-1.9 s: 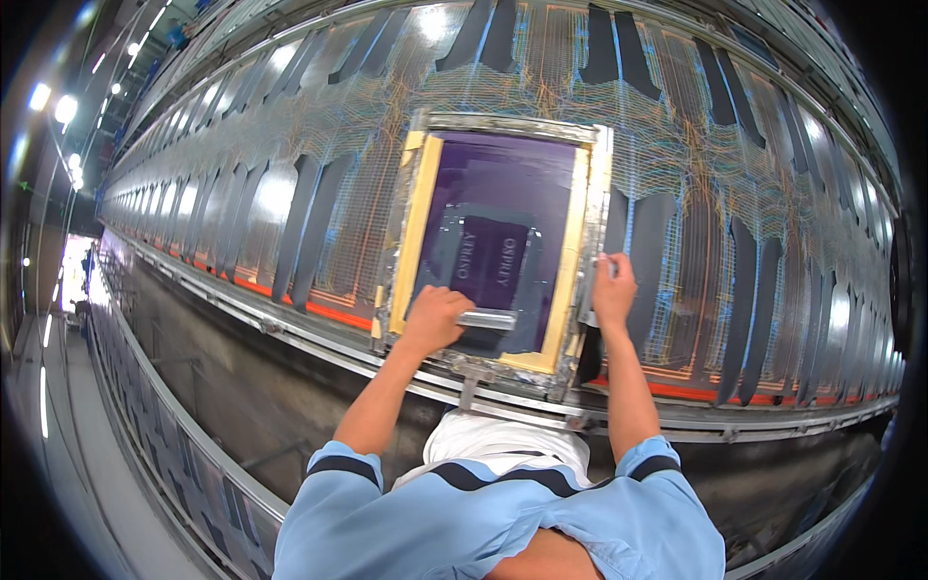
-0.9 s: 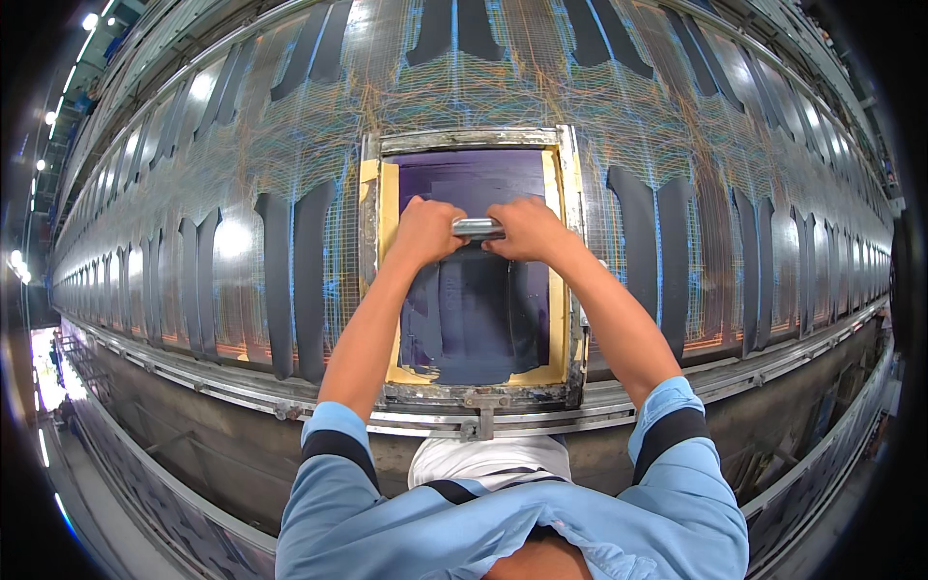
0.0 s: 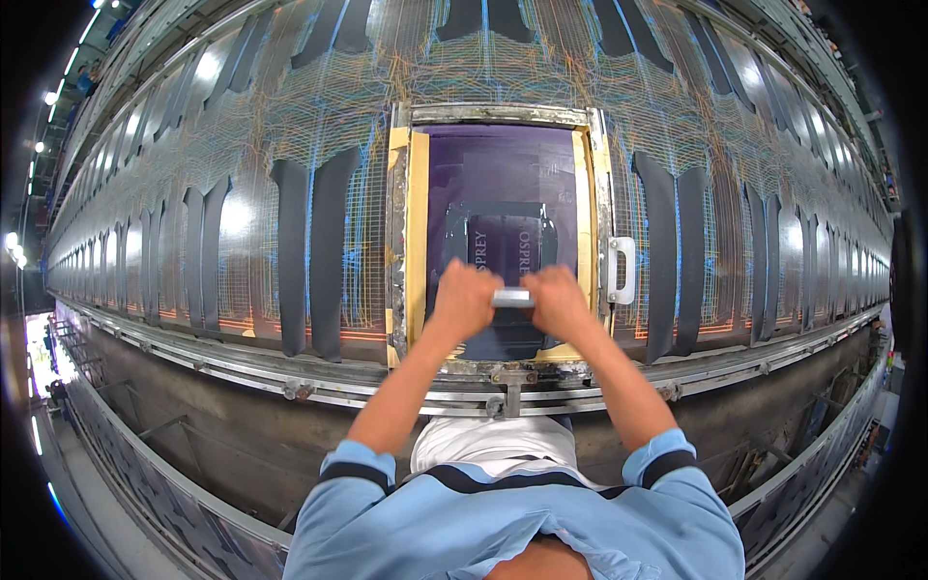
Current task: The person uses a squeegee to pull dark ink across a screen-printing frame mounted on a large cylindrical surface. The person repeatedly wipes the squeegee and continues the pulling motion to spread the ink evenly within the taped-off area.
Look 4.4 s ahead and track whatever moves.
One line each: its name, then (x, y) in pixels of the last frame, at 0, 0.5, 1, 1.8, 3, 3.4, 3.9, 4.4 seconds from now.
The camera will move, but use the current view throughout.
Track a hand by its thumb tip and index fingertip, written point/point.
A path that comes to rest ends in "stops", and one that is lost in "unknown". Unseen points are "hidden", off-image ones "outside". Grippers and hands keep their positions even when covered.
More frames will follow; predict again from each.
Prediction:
metal screen-printing frame with purple mesh: (502, 236) (498, 241) (327, 238) (321, 246) (321, 246) (298, 242) (216, 247) (199, 252)
metal-handled squeegee: (509, 299) (507, 325) (320, 314) (310, 218) (317, 313) (286, 313) (201, 325) (195, 245)
left hand: (487, 294)/(493, 288) (475, 329)/(490, 314) (304, 325)/(307, 313) (304, 226)/(300, 223) (303, 321)/(305, 310) (268, 319)/(271, 307) (195, 330)/(194, 322) (196, 249)/(194, 244)
right hand: (526, 299)/(527, 284) (623, 225)/(626, 230) (426, 225)/(434, 229) (316, 226)/(323, 211) (388, 231)/(410, 223) (383, 218)/(395, 226) (258, 234)/(265, 242) (194, 242)/(206, 229)

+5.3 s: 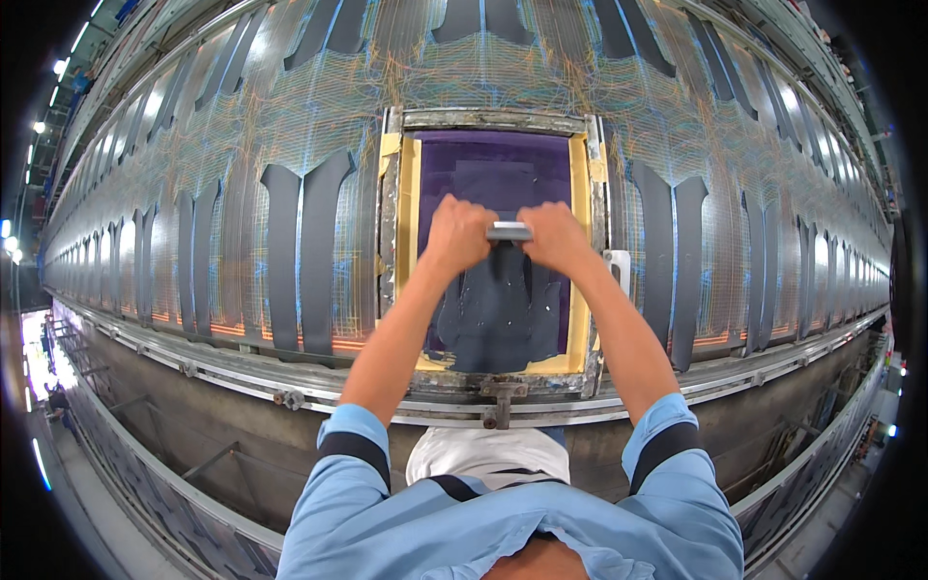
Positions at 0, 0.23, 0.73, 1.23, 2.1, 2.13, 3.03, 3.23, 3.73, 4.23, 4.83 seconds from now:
metal screen-printing frame with purple mesh: (493, 249) (493, 249) (486, 251) (316, 245) (319, 251) (319, 251) (319, 251) (337, 248) (238, 249) (227, 252) (204, 257)
metal-handled squeegee: (505, 232) (499, 339) (491, 338) (305, 336) (307, 222) (312, 237) (311, 327) (314, 328) (222, 312) (207, 331) (202, 237)
left hand: (484, 240)/(485, 239) (476, 337)/(486, 329) (460, 344)/(472, 329) (291, 345)/(293, 334) (298, 238)/(296, 231) (300, 248)/(299, 242) (297, 332)/(298, 321) (300, 335)/(302, 322) (216, 318)/(214, 306) (199, 333)/(199, 324) (200, 249)/(199, 241)
right hand: (522, 249)/(524, 237) (520, 339)/(523, 313) (613, 232)/(618, 241) (416, 234)/(424, 244) (319, 243)/(323, 229) (324, 254)/(328, 241) (322, 302)/(341, 280) (420, 237)/(439, 244) (286, 237)/(298, 246) (266, 240)/(278, 243) (208, 249)/(210, 241)

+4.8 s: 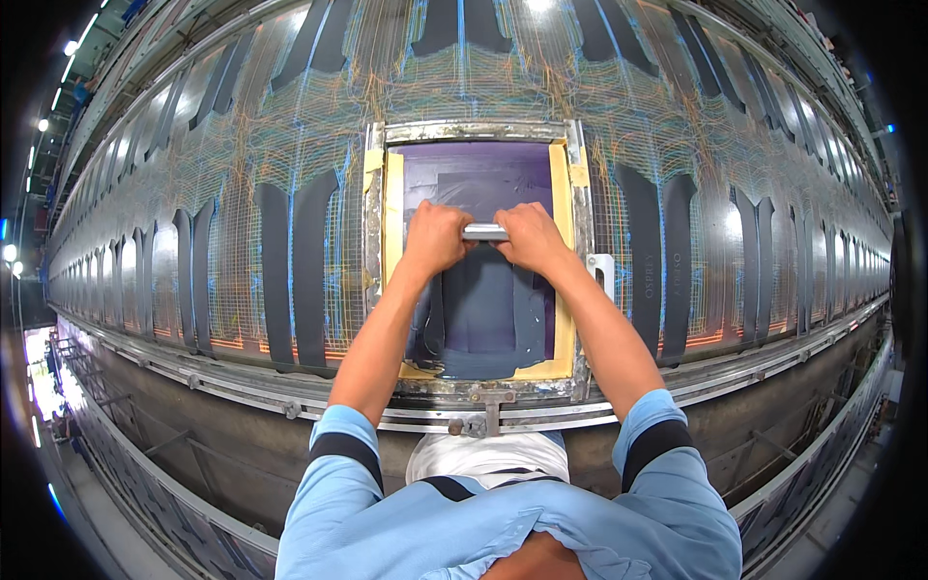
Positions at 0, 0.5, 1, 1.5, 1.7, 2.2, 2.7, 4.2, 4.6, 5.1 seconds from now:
metal screen-printing frame with purple mesh: (477, 260) (477, 260) (477, 260) (445, 253) (347, 256) (320, 261) (302, 262) (292, 263) (214, 267) (214, 268)
metal-handled squeegee: (481, 232) (487, 231) (490, 339) (450, 343) (344, 333) (309, 354) (299, 232) (289, 333) (205, 322) (207, 304)
left hand: (469, 248)/(469, 237) (471, 249)/(467, 240) (465, 346)/(474, 333) (422, 350)/(429, 332) (332, 340)/(334, 328) (296, 356)/(298, 344) (294, 244)/(293, 236) (275, 338)/(276, 325) (200, 327)/(198, 319) (200, 308)/(200, 299)
right hand: (499, 249)/(506, 238) (505, 246)/(507, 236) (518, 330)/(525, 302) (571, 235)/(577, 239) (453, 240)/(462, 244) (410, 245)/(420, 249) (308, 244)/(316, 231) (379, 242)/(393, 247) (258, 254)/(269, 260) (239, 255)/(250, 250)

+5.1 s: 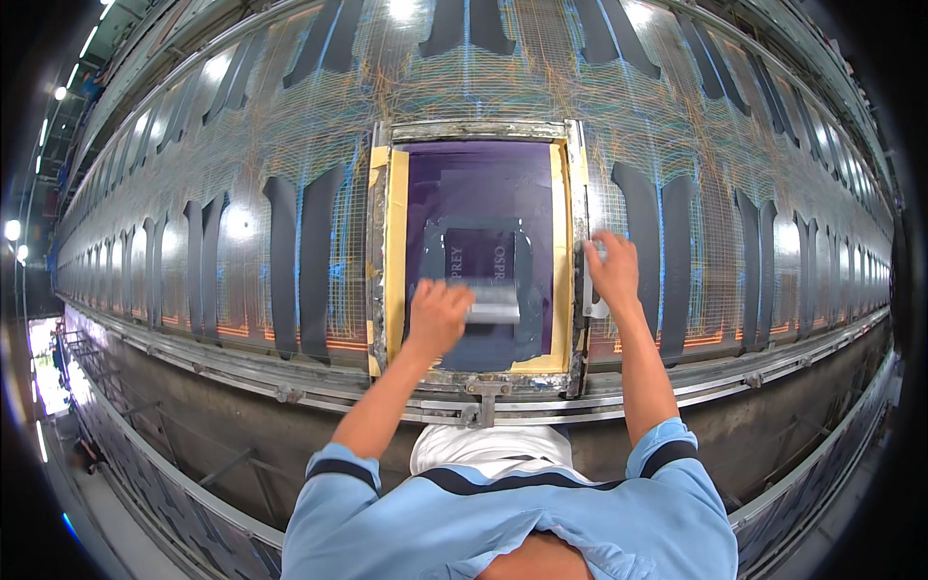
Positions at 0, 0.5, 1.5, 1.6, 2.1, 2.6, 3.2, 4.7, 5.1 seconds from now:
metal screen-printing frame with purple mesh: (478, 255) (478, 255) (478, 255) (478, 255) (475, 248) (473, 239) (447, 241) (445, 257) (442, 248)
metal-handled squeegee: (483, 306) (485, 234) (485, 320) (486, 327) (473, 361) (470, 241) (444, 347) (387, 307) (414, 288)
left hand: (456, 311)/(470, 299) (469, 249)/(470, 242) (466, 319)/(471, 308) (470, 332)/(476, 312) (454, 371)/(464, 356) (455, 250)/(464, 242) (424, 358)/(432, 341) (398, 322)/(381, 319) (421, 308)/(402, 302)
right hand: (583, 241)/(591, 236) (506, 249)/(506, 239) (505, 318)/(503, 305) (501, 320)/(509, 304) (595, 237)/(599, 244) (596, 239)/(602, 248) (568, 234)/(573, 242) (559, 240)/(562, 242) (558, 241)/(560, 246)

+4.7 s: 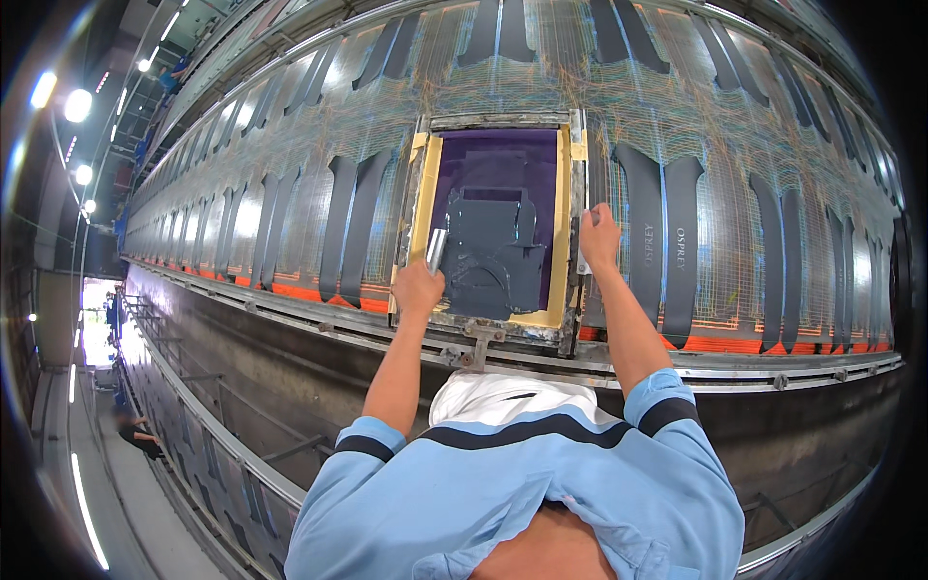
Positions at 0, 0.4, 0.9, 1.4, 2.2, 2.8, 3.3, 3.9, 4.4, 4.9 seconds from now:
metal screen-printing frame with purple mesh: (493, 228) (491, 219) (496, 223) (493, 226) (493, 226) (493, 226) (457, 213) (381, 224) (358, 218) (358, 218)
metal-handled squeegee: (434, 258) (457, 242) (469, 224) (495, 196) (484, 211) (476, 280) (432, 266) (343, 298) (347, 216) (349, 247)
left hand: (441, 272)/(428, 268) (461, 259)/(447, 254) (468, 238)/(456, 234) (482, 204)/(481, 195) (466, 217)/(469, 211) (454, 289)/(464, 266) (412, 273)/(417, 261) (329, 302)/(332, 291) (336, 218)/(337, 212) (338, 245)/(339, 241)
right hand: (589, 209)/(593, 214) (588, 209)/(591, 216) (589, 217)/(592, 222) (510, 207)/(515, 193) (505, 217)/(506, 207) (560, 225)/(577, 215) (547, 196)/(554, 201) (435, 206)/(441, 210) (355, 206)/(366, 193) (362, 253)/(362, 241)

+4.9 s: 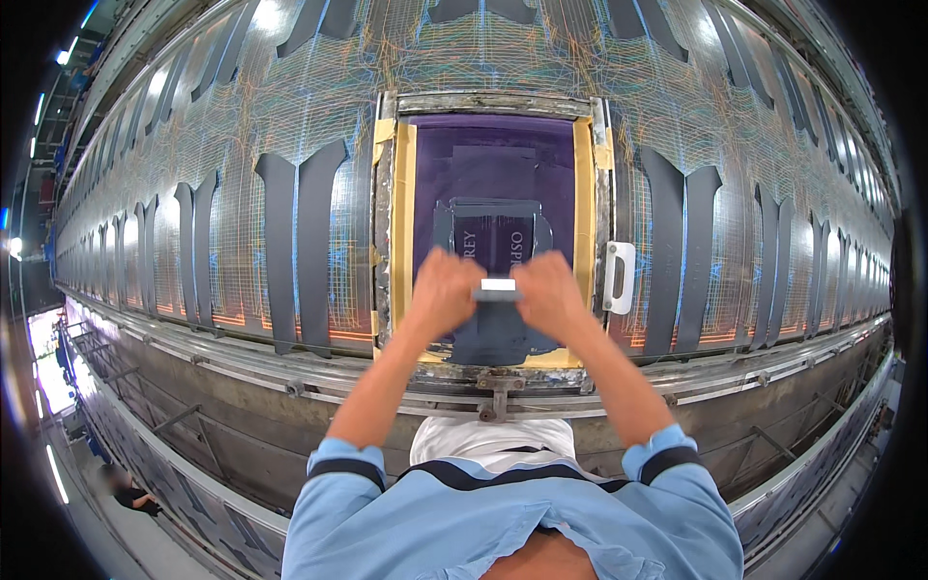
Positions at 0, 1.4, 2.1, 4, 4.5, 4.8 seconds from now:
metal screen-printing frame with purple mesh: (493, 236) (497, 241) (315, 235) (305, 239) (328, 236) (254, 232)
metal-handled squeegee: (496, 290) (494, 325) (315, 342) (313, 307) (309, 314) (244, 300)
left hand: (470, 287)/(478, 283) (465, 332)/(477, 315) (298, 345)/(301, 336) (296, 298)/(297, 298) (291, 316)/(295, 302) (235, 305)/(236, 292)
right hand: (517, 296)/(520, 279) (633, 228)/(637, 236) (417, 215)/(428, 222) (323, 314)/(331, 294) (420, 217)/(435, 221) (321, 219)/(332, 224)

